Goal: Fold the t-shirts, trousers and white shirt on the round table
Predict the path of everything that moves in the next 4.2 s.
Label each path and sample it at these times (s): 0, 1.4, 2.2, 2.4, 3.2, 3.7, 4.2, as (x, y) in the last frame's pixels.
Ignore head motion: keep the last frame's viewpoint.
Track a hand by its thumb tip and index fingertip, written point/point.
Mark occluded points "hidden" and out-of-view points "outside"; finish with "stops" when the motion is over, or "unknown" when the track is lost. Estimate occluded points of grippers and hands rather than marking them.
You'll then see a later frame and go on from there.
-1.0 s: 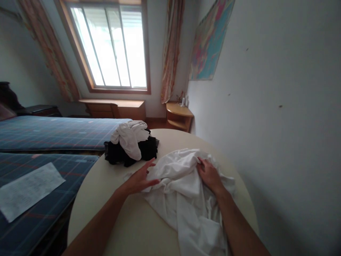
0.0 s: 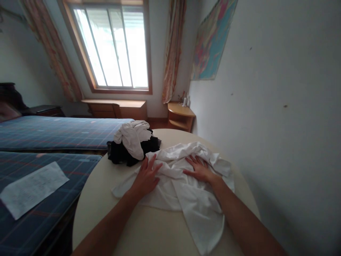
white t-shirt: (178, 181) (179, 155) (185, 167) (186, 168) (182, 177) (184, 184) (181, 197)
left hand: (155, 176)/(161, 164) (163, 177)/(165, 171) (159, 192)/(165, 183) (161, 193)/(166, 191) (166, 193)/(170, 175) (165, 219)/(166, 194) (173, 191)/(174, 173)
right hand: (184, 171)/(186, 159) (182, 154)/(183, 149) (213, 192)/(206, 177) (211, 184)/(205, 177) (200, 190)/(194, 178) (205, 230)/(191, 198) (191, 199)/(187, 179)

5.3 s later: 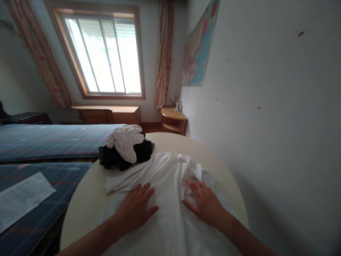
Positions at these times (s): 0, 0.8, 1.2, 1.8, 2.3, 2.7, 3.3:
white t-shirt: (169, 206) (171, 202) (174, 199) (175, 196) (172, 195) (173, 193) (176, 196)
left hand: (156, 205)/(155, 189) (148, 165)/(152, 165) (154, 163)/(157, 156) (161, 169)/(159, 160) (157, 163)/(155, 156) (159, 167)/(158, 159) (162, 171)/(162, 161)
right hand: (183, 199)/(185, 180) (193, 162)/(194, 164) (194, 158)/(197, 156) (200, 150)/(200, 148) (186, 160)/(189, 155) (175, 158)/(180, 152) (205, 159)/(208, 159)

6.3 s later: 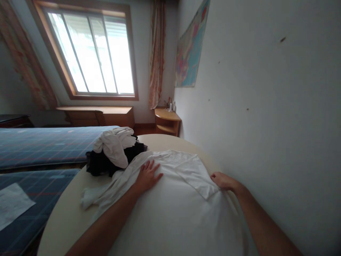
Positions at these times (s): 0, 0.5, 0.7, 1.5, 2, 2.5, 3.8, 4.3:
left hand: (161, 174)/(159, 164) (165, 179)/(163, 167) stops
right hand: (209, 179)/(212, 186) (199, 167)/(199, 164) (180, 174)/(182, 166) (176, 170)/(177, 169) (179, 174)/(178, 174) (179, 173)/(178, 172) (218, 192)/(211, 187) (221, 189)/(213, 187)

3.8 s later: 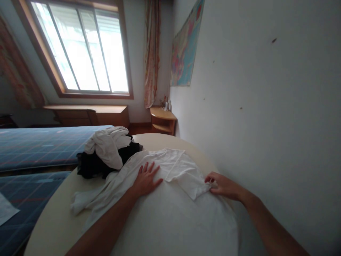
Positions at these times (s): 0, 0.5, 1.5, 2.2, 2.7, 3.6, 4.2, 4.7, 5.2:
white t-shirt: (165, 203) (165, 203) (166, 202) (164, 198) (164, 197) (164, 196) (166, 198) stops
right hand: (214, 190)/(206, 185) (216, 187)/(209, 185) (190, 176)/(187, 172) (185, 152)/(185, 153) (189, 149)/(186, 149) (180, 156)/(186, 151) (201, 157)/(202, 160) (203, 167)/(205, 171) (198, 168)/(198, 161)

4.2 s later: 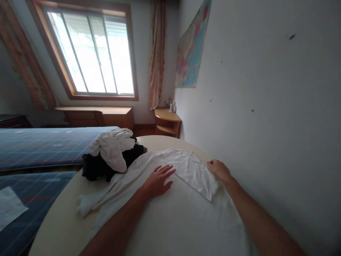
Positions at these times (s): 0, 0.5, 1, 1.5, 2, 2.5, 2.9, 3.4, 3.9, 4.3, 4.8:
left hand: (171, 182)/(177, 170) (178, 191)/(182, 177) (177, 190)/(181, 177) (176, 187)/(180, 176) (175, 186)/(180, 175) (176, 185)/(179, 174) (176, 187)/(180, 176) (175, 187)/(180, 177) (176, 187)/(180, 177) (175, 186)/(180, 175) (173, 181)/(177, 168)
right hand: (208, 162)/(209, 165) (210, 173)/(212, 177) (205, 174)/(204, 166) (204, 181)/(204, 172) (196, 184)/(194, 186) (200, 177)/(204, 169) (196, 176)/(200, 169) (209, 173)/(213, 175) (208, 174)/(209, 170) (188, 190)/(183, 177) (182, 186)/(183, 186)

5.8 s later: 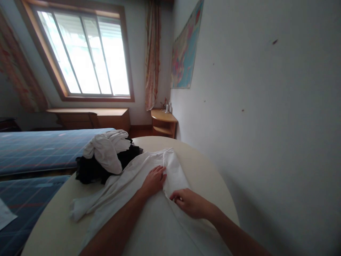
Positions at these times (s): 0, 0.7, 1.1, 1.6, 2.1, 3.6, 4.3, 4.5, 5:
white t-shirt: (159, 204) (162, 202) (162, 203) (163, 204) (162, 203) (162, 204) (163, 204) (165, 204) (167, 204)
left hand: (165, 175)/(166, 168) (172, 172)/(173, 166) (170, 167)/(174, 162) (174, 169)/(175, 162) (171, 167)/(174, 163) (174, 171)/(176, 167) (162, 166)/(164, 161) (145, 166)/(146, 160) (137, 172)/(144, 168)
right hand: (176, 201)/(170, 204) (174, 182)/(175, 172) (173, 184)/(175, 177) (185, 199)/(181, 192) (180, 188)/(181, 189) (175, 190)/(176, 187) (175, 180)/(176, 169) (182, 180)/(183, 169) (177, 178)/(180, 167)

